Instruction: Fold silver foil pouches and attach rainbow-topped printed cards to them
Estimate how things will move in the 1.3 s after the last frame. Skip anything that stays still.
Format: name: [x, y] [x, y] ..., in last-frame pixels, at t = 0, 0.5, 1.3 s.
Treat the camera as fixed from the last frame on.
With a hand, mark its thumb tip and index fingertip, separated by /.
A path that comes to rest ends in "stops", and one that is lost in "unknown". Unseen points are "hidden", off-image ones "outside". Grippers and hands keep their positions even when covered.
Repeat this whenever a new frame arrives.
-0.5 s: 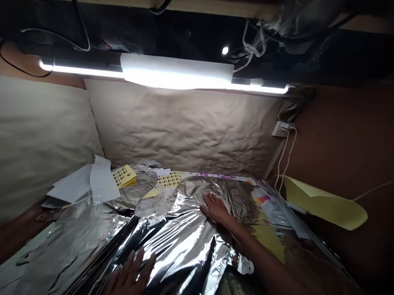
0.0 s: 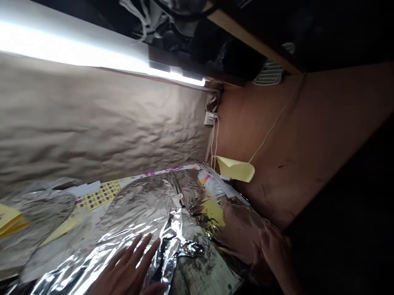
shiny silver foil pouch: [233, 223] [247, 218] [144, 243]
right hand: [258, 227]/[257, 224] [261, 236]/[256, 232] [179, 252]/[177, 219]

